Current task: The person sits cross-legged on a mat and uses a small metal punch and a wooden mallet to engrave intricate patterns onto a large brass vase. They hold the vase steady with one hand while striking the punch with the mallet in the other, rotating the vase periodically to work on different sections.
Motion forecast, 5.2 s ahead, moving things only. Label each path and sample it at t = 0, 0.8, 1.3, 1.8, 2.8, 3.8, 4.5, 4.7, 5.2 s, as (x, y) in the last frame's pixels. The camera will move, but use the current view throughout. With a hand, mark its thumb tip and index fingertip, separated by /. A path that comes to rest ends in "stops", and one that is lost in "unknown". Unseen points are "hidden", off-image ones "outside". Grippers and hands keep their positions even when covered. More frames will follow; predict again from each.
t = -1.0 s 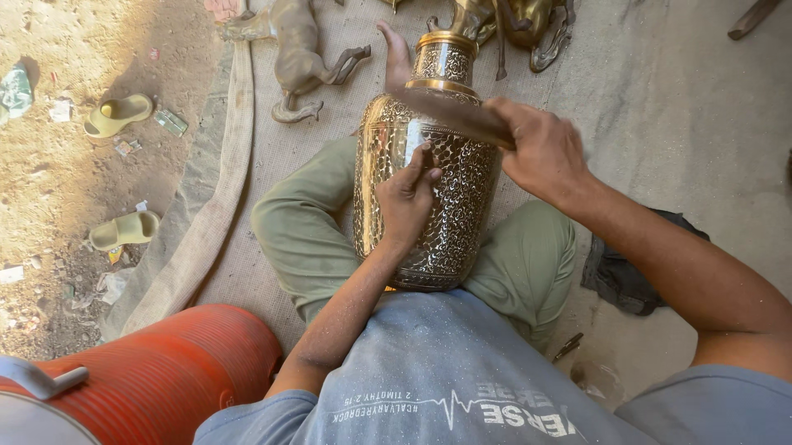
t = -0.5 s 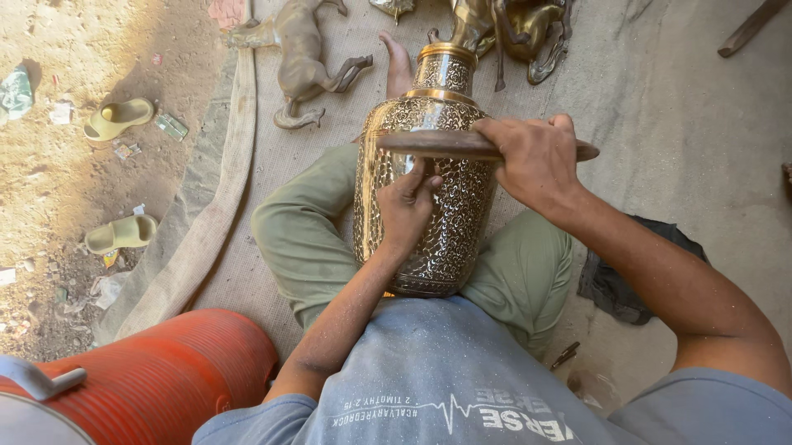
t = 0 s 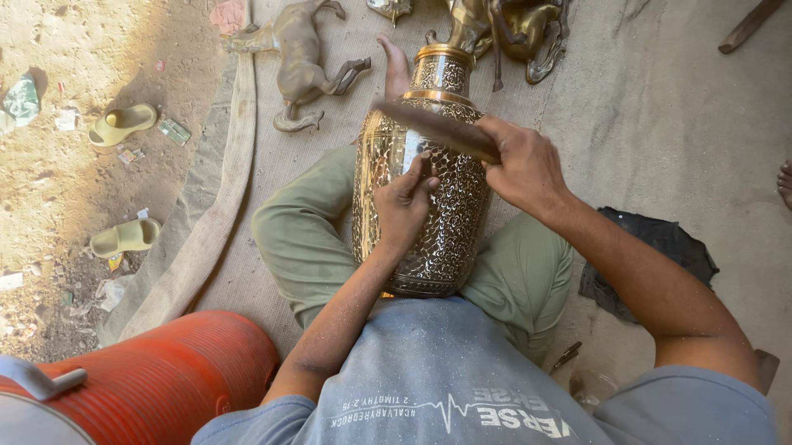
wooden mallet stick: (464, 137) (495, 135) (471, 127) (454, 110) (465, 137) (450, 131) (493, 151) (499, 138) (499, 146)
small metal punch: (424, 159) (432, 151) (415, 154) (408, 157) (410, 157) hidden (434, 147) (435, 145) (440, 143)
left hand: (434, 177)/(431, 156) (440, 168)/(443, 156) (420, 169)/(418, 144) (414, 168)/(407, 138) (416, 168)/(412, 140) (417, 169)/(416, 143) (434, 172)/(435, 137) (437, 169)/(439, 136) (442, 164)/(447, 146)
right hand: (494, 155)/(478, 139) (510, 143)/(492, 121) (482, 138)/(467, 116) (473, 136)/(458, 119) (474, 146)/(459, 117) (471, 147)/(449, 104) (505, 178)/(507, 147) (503, 159)/(505, 127) (523, 161)/(512, 145)

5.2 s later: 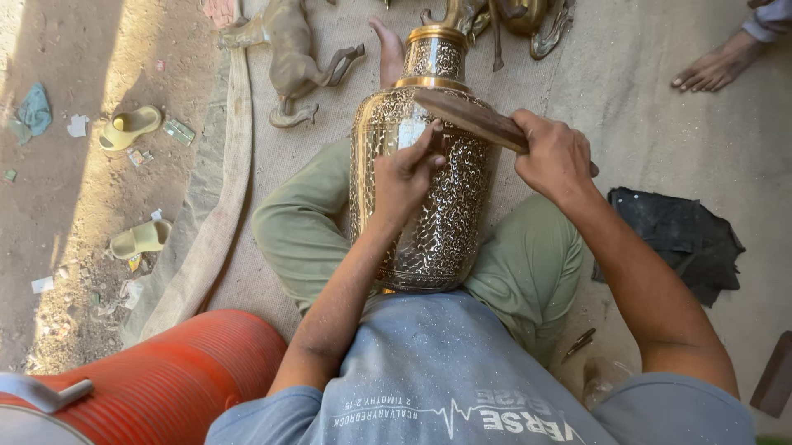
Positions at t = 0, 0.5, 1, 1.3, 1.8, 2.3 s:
wooden mallet stick: (501, 130) (493, 68) (487, 120) (481, 102) (484, 105) (480, 123)
small metal punch: (438, 131) (427, 134) (422, 140) stops
left hand: (442, 153)/(445, 134) (434, 154)/(428, 122) stops
right hand: (528, 144)/(515, 128) (506, 123)/(496, 95) (503, 126)/(490, 99) (499, 127)/(487, 101) (495, 130)/(480, 104) (495, 129)/(480, 99)

